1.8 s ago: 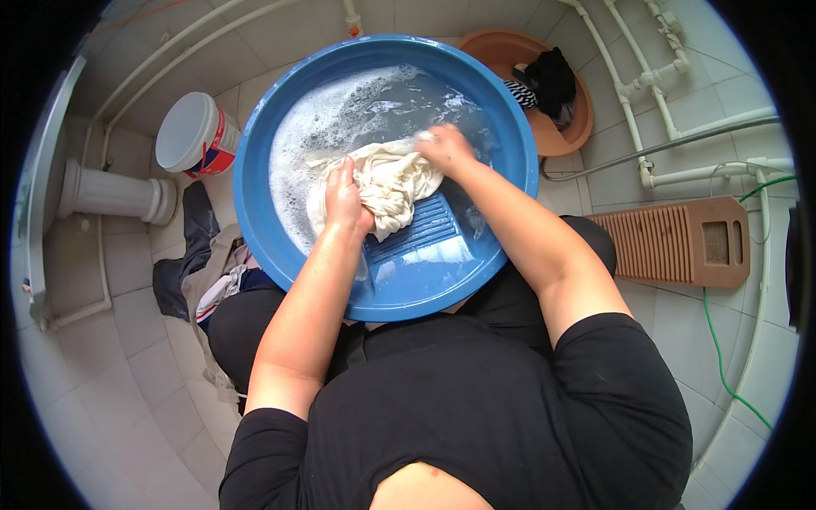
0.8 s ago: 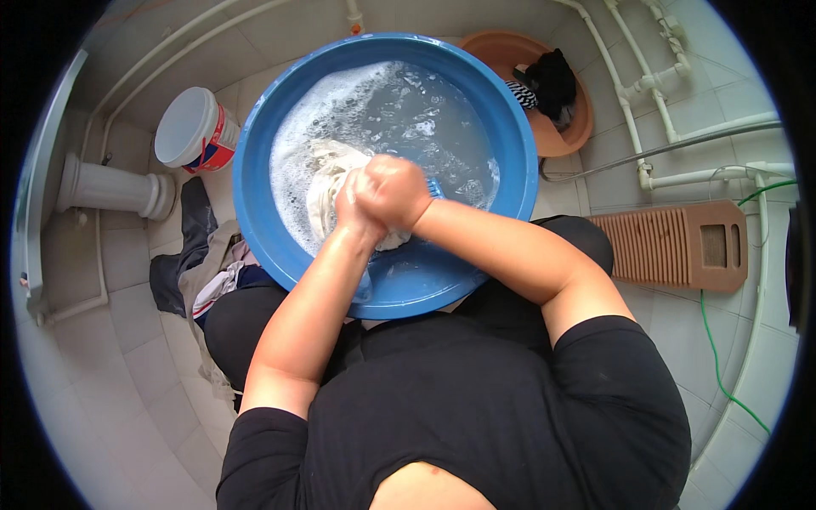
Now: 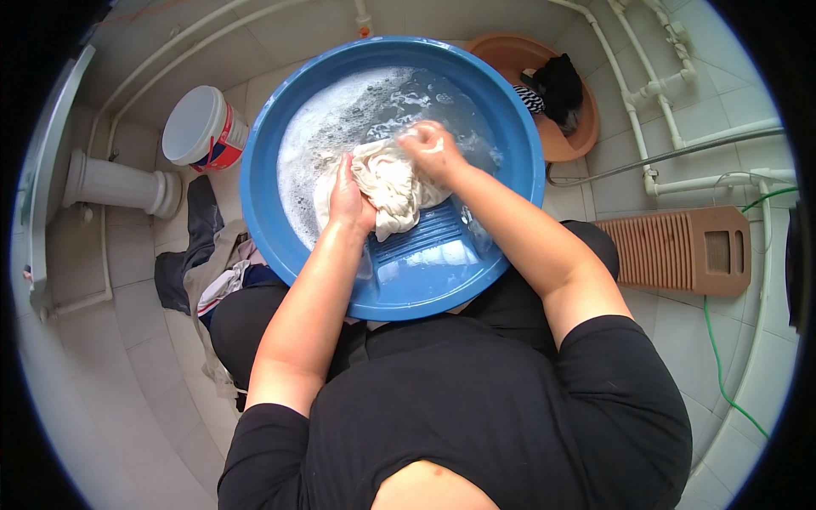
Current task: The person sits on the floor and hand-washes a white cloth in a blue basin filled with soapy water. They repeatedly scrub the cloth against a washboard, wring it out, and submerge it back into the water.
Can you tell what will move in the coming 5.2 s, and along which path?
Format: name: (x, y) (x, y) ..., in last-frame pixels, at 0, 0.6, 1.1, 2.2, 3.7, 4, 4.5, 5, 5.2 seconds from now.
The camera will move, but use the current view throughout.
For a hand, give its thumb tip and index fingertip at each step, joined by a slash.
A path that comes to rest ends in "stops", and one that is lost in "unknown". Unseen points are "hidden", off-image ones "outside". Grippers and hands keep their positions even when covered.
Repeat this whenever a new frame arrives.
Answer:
white cloth: (386, 185) (352, 191) (362, 185) (347, 178) (385, 155) (375, 156) (378, 151) stops
left hand: (347, 154)/(371, 146) (366, 162)/(389, 160) (353, 162)/(375, 170) (338, 181)/(363, 168) (349, 183)/(347, 171) (270, 160)/(271, 153) (368, 174)/(356, 152) (373, 187)/(372, 184) (365, 167)/(369, 161)
right hand: (401, 144)/(408, 140) (363, 175)/(378, 181) (344, 221)/(361, 224) (352, 208)/(346, 172) (423, 146)/(434, 116) (474, 97)/(459, 100) (453, 128)/(447, 114) (445, 152)/(452, 147) (401, 181)/(410, 148)

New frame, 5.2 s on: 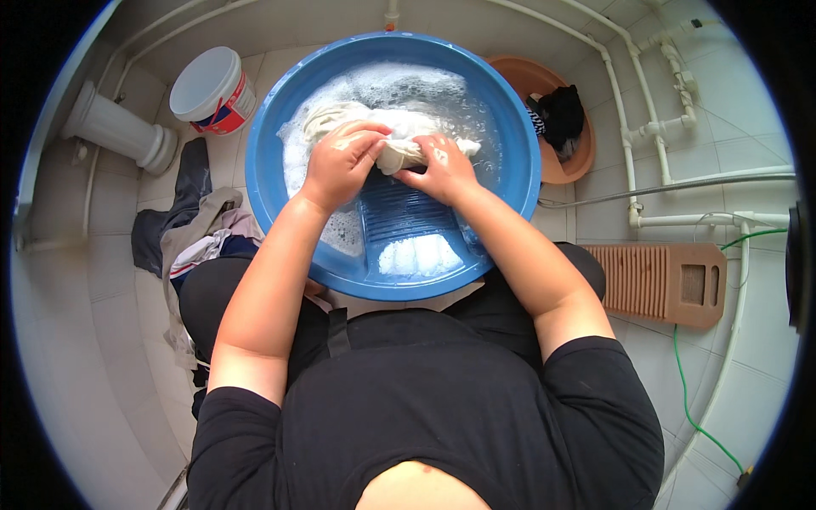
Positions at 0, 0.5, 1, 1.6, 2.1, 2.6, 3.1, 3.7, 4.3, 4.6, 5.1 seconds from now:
white cloth: (395, 135) (404, 142) (373, 155) (387, 156) (387, 154) (381, 155) (393, 159) (379, 150) (398, 159) (395, 156) (386, 150)
left hand: (381, 145)/(385, 140) (370, 151)/(358, 145) (315, 120)/(354, 109) (366, 146)/(374, 140) (369, 138)/(387, 132) (369, 148)/(397, 153) (373, 154)/(365, 144) (385, 156)/(402, 154) (382, 153)/(389, 151) (375, 146)/(383, 141) (391, 157)/(408, 157)
right hand: (405, 170)/(419, 141) (445, 130)/(437, 128) (423, 178)/(421, 169) (449, 150)/(457, 150) (351, 207)/(363, 199) (370, 146)/(383, 153) (440, 143)/(455, 145) (394, 155)/(400, 152) (450, 133)/(459, 135) (419, 136)/(426, 132) (398, 145)/(406, 158)

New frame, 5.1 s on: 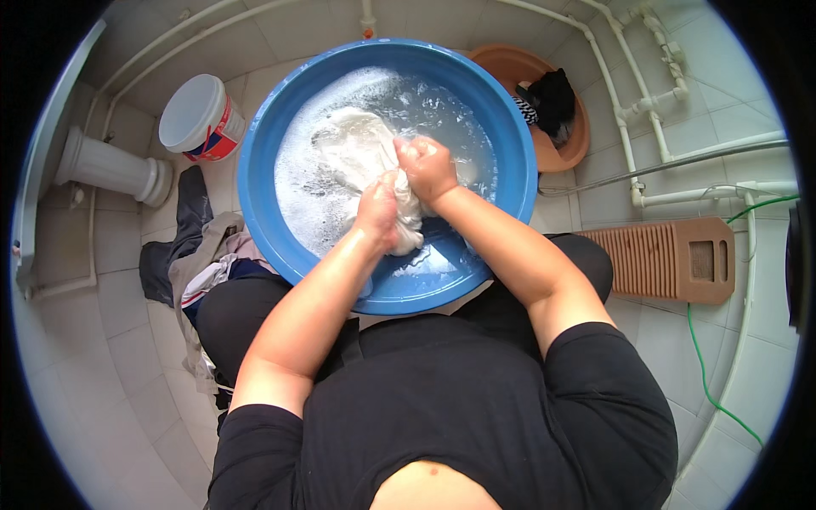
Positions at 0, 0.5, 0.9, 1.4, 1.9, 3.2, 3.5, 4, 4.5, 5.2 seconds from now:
white cloth: (376, 163) (396, 170) (391, 169) (380, 163) (404, 169) (385, 165) (389, 160) (380, 160) (389, 158) (390, 161)
left hand: (383, 168)/(400, 167) (379, 158)/(397, 158) (365, 166)/(364, 159) (373, 163)/(391, 165) (381, 152)/(389, 151) (376, 159)/(391, 163) (381, 185)/(367, 173) (335, 154)/(355, 145) (365, 168)/(392, 170) (372, 158)/(385, 158)
right hand: (387, 158)/(397, 169) (423, 120)/(429, 136) (418, 144)/(434, 141) (378, 174)/(390, 178) (436, 115)/(450, 124) (392, 172)/(401, 161) (448, 154)/(437, 139) (392, 170)/(393, 151) (368, 190)/(380, 196) (389, 161)/(393, 163)

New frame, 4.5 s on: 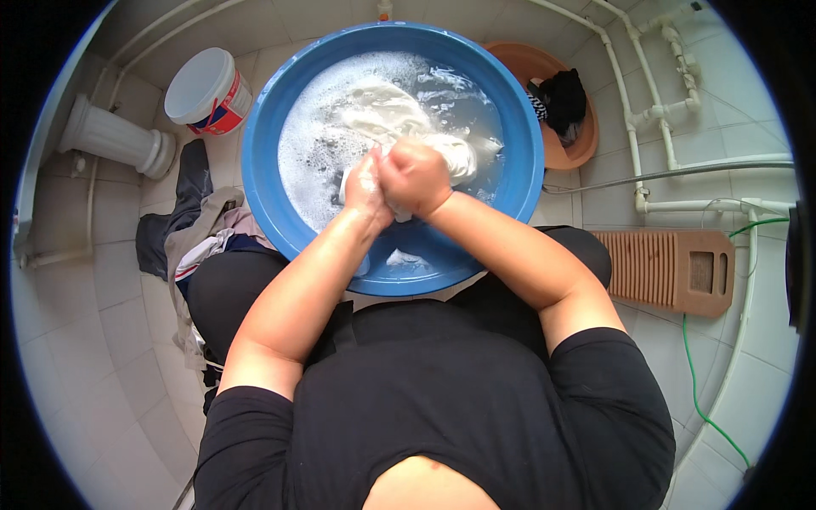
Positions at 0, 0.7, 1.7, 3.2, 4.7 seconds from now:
white cloth: (398, 138) (398, 140) (405, 147) (405, 155) (412, 157)
left hand: (372, 146)/(399, 151) (380, 135)/(393, 137) (385, 141)/(389, 142) (390, 155)/(387, 143) (387, 149)/(377, 134)
right hand: (373, 167)/(385, 174) (397, 140)/(401, 144) (436, 129)/(446, 127) (430, 122)/(449, 113) (432, 144)/(445, 136)

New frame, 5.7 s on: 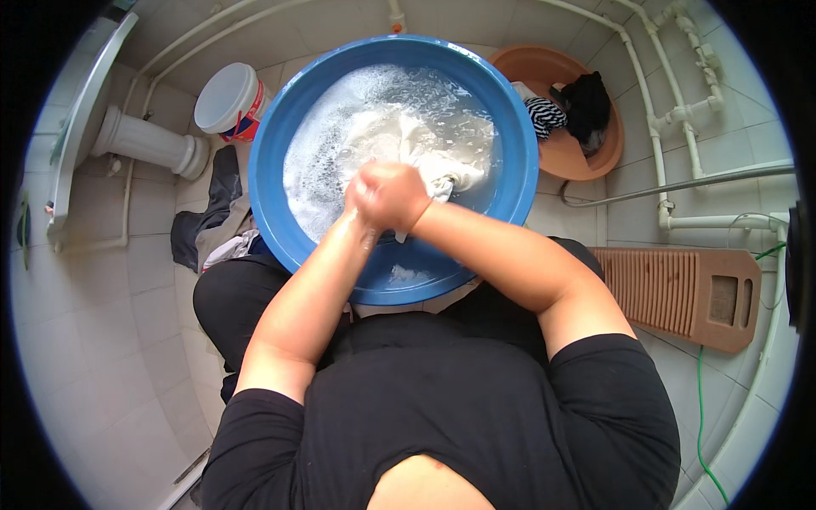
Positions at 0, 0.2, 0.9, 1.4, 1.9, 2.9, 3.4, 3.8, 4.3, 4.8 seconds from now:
white cloth: (414, 153) (410, 151) (409, 166) (420, 164) (404, 182) (417, 180) (423, 176) (399, 187) (400, 206) (391, 198)
left hand: (370, 157)/(391, 159) (361, 164)/(386, 160) (387, 172)/(377, 162) (355, 155)/(375, 156) (366, 165)/(383, 169) (325, 145)/(359, 142) (366, 150)/(381, 145) (368, 158)/(367, 145) (374, 232)/(350, 234) (351, 207)/(354, 191)
right hand: (356, 183)/(368, 189) (356, 186)/(367, 192) (442, 152)/(456, 147) (353, 203)/(354, 191) (377, 160)/(384, 148) (349, 206)/(351, 187) (349, 173)/(361, 179) (403, 129)/(414, 125) (393, 185)/(395, 171) (408, 152)/(410, 151)

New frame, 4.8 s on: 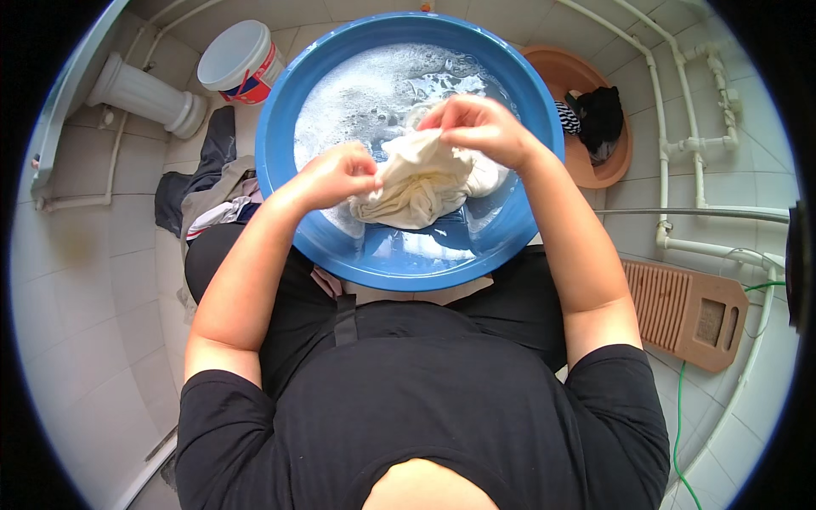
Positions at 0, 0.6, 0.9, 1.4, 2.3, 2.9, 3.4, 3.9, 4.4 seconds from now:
white cloth: (418, 178) (413, 178) (405, 174) (423, 167) (412, 170) (406, 173) (406, 169) (396, 170) (413, 171)
left hand: (372, 182)/(375, 165) (379, 150)/(375, 152) (354, 122)/(355, 121) (368, 121)/(387, 126) (342, 110)/(370, 110) (371, 123)/(396, 123) (376, 131)/(370, 111) (391, 138)/(401, 141) (368, 130)/(391, 134)
right hand: (447, 134)/(449, 133) (398, 134)/(412, 118) (390, 116)/(395, 113) (367, 121)/(377, 130) (436, 132)/(450, 126) (372, 125)/(385, 133) (420, 112)/(436, 102) (421, 109)/(432, 103) (435, 136)/(448, 124)

